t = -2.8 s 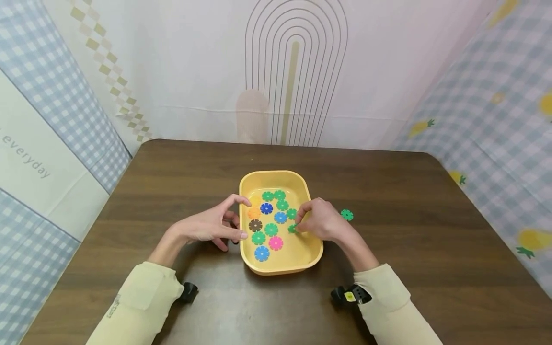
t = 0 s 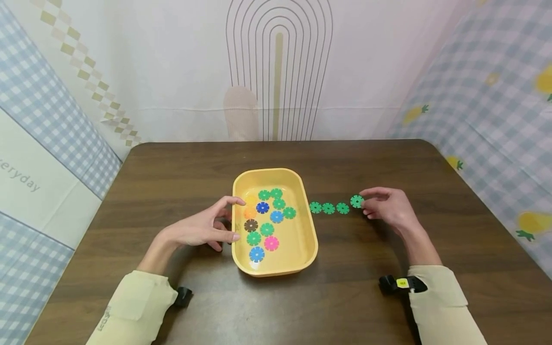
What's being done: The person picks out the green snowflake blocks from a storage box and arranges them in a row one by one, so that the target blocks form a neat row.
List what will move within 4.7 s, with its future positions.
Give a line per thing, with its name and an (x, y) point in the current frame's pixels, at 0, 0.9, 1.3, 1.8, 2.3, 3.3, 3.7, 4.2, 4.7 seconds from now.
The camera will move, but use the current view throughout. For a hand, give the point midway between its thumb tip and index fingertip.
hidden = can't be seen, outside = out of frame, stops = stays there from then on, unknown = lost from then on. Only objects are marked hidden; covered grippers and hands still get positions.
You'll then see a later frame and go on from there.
right hand: (362, 198) (363, 204) (363, 205) (363, 205) (363, 204) (322, 193) (302, 197) (281, 207) (273, 216)

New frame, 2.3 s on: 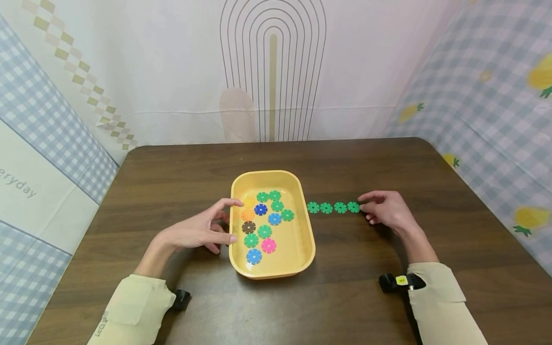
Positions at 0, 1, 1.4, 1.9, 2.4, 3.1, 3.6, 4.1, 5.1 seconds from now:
green snowflake block: (265, 232) (265, 232) (265, 232) (265, 232) (265, 232) (265, 232) (264, 230) (264, 230) (261, 212)
right hand: (361, 203) (320, 192) (300, 198) (279, 208) (271, 217) (266, 227) (265, 231) (265, 231) (265, 214)

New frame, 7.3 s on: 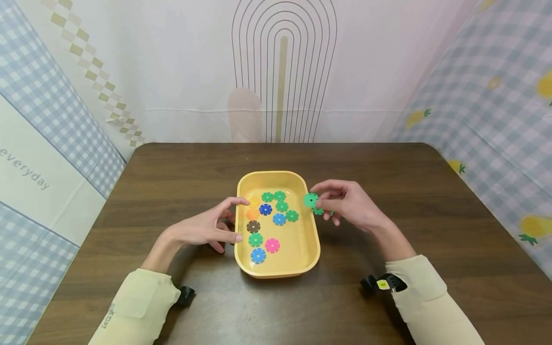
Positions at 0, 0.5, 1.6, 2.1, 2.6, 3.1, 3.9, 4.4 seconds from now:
green snowflake block: (311, 200) (326, 201) (365, 199) (373, 204) (372, 208) stops
right hand: (315, 200) (330, 200) (371, 198) (377, 202) (377, 207) (377, 208) (380, 199) (361, 182)

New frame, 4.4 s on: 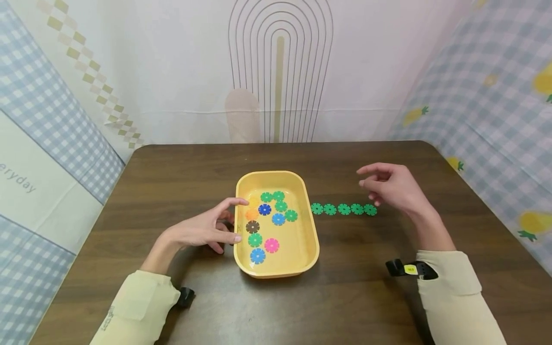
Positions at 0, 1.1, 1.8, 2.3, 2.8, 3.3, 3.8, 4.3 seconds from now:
right hand: (360, 181) (285, 202) (261, 222) (258, 231) (256, 238) stops

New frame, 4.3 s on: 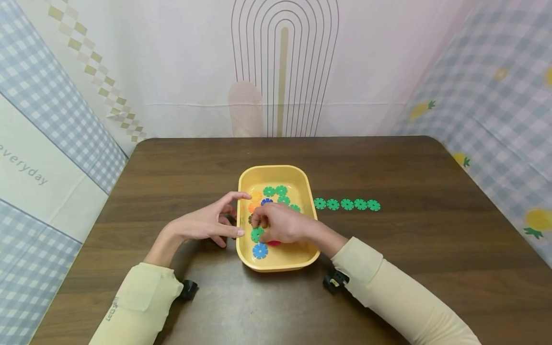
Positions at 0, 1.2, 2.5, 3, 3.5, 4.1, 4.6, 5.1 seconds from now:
green snowflake block: (257, 235) (256, 226) (272, 207) (284, 204) (297, 201) (317, 200) (340, 193) (364, 191)
right hand: (259, 236) (256, 228) (274, 208) (286, 204) (299, 199) (318, 198) (343, 193) (368, 191)

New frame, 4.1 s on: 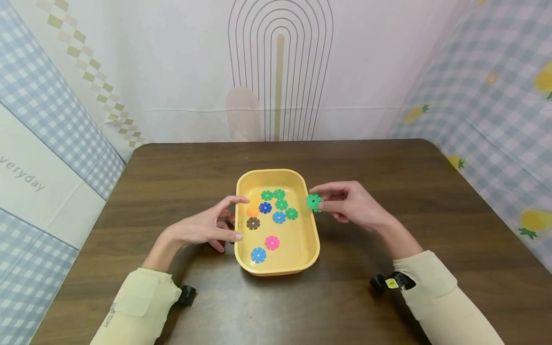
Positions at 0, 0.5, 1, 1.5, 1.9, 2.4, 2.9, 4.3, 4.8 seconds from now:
green snowflake block: (314, 202) (336, 196) (361, 193) (378, 195) (386, 199) (388, 204) (386, 205) stops
right hand: (315, 200) (340, 196) (365, 193) (381, 194) (389, 198) (391, 203) (390, 204) (389, 205) (384, 186)

